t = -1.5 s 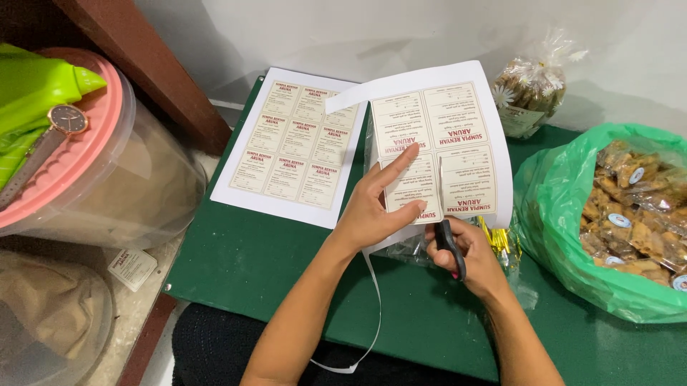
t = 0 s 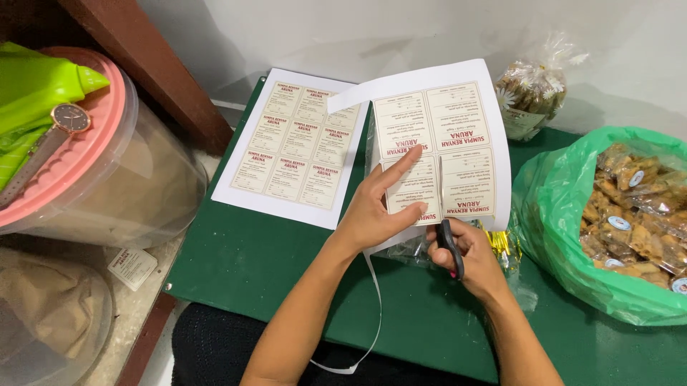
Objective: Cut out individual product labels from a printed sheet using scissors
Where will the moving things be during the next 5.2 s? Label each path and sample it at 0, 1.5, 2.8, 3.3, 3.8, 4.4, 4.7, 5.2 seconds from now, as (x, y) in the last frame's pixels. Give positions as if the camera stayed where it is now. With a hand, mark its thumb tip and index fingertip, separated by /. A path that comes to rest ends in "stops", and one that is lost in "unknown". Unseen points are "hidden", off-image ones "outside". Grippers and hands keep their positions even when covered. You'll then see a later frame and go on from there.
partly cut label sheet: (435, 150) (455, 142) (478, 137) (481, 139) (481, 140) (485, 141) (483, 142) (489, 143)
black and pink scissors: (444, 223) (455, 216) (464, 215) (468, 216) (469, 218) (472, 219) stops
left hand: (422, 208)/(416, 144) (439, 199)/(438, 134) (446, 185)/(438, 131) (451, 190)/(440, 135) (452, 190)/(441, 134) (453, 192)/(444, 135) (452, 192)/(443, 135) (456, 195)/(449, 138)
right hand: (430, 253)/(428, 239) (444, 246)/(448, 228) (453, 240)/(446, 222) (455, 245)/(448, 232) (458, 247)/(452, 234) stops

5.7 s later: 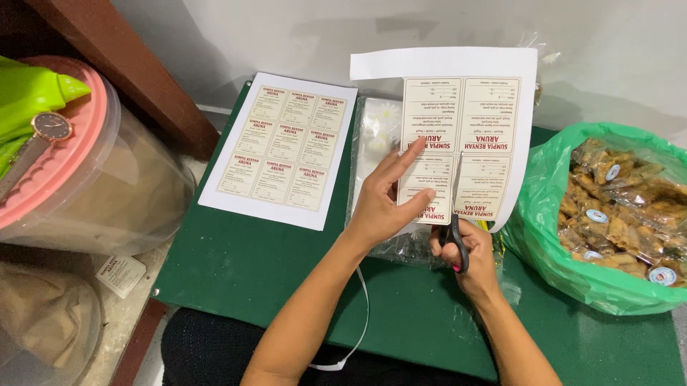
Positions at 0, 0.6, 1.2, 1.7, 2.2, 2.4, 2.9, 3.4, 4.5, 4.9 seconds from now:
left hand: (433, 192)/(423, 138) (434, 192)/(425, 139) (435, 195)/(427, 141) (435, 195)/(427, 141) (431, 191)/(423, 137) (427, 191)/(419, 140) (424, 186)/(417, 134) (419, 185)/(411, 133) (420, 189)/(419, 135) (427, 196)/(433, 142)
right hand: (441, 245)/(435, 242) (441, 243)/(437, 237) (441, 243)/(437, 236) (449, 245)/(443, 241) (444, 244)/(442, 244) (447, 245)/(440, 243) (449, 247)/(428, 226) (442, 247)/(428, 216) (432, 247)/(426, 222) (445, 240)/(429, 232)

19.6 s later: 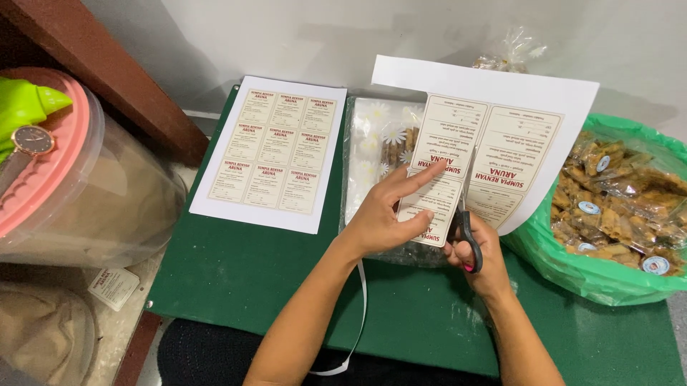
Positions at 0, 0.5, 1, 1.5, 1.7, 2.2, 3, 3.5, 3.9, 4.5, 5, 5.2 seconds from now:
partly cut label sheet: (474, 159) (473, 161) (470, 162) (467, 165) (467, 165) (464, 168) (463, 175) (463, 179) (452, 163) (443, 153) (436, 148) (428, 148)
black and pink scissors: (463, 210) (461, 211) (457, 212) (457, 216) (457, 217) (453, 220) (451, 226) (449, 231) (454, 212) (439, 213) (434, 204) (432, 206)
left hand: (430, 218)/(443, 163) (427, 216)/(443, 162) (422, 218)/(442, 162) (413, 221)/(436, 170) (412, 224)/(432, 162) (408, 226)/(429, 163) (400, 227)/(428, 167) (395, 230)/(428, 172) (412, 213)/(412, 145) (400, 172)/(406, 148) (398, 174)/(384, 145) (387, 160)/(382, 148)
right hand: (456, 242)/(447, 233) (454, 245)/(442, 233) (455, 249)/(443, 231) (457, 254)/(447, 237) (457, 255)/(445, 238) (457, 261)/(446, 243) (461, 267)/(445, 248) (463, 271)/(445, 255) (466, 240)/(442, 236) (444, 232)/(427, 242) (451, 218)/(409, 224) (451, 222)/(408, 228)

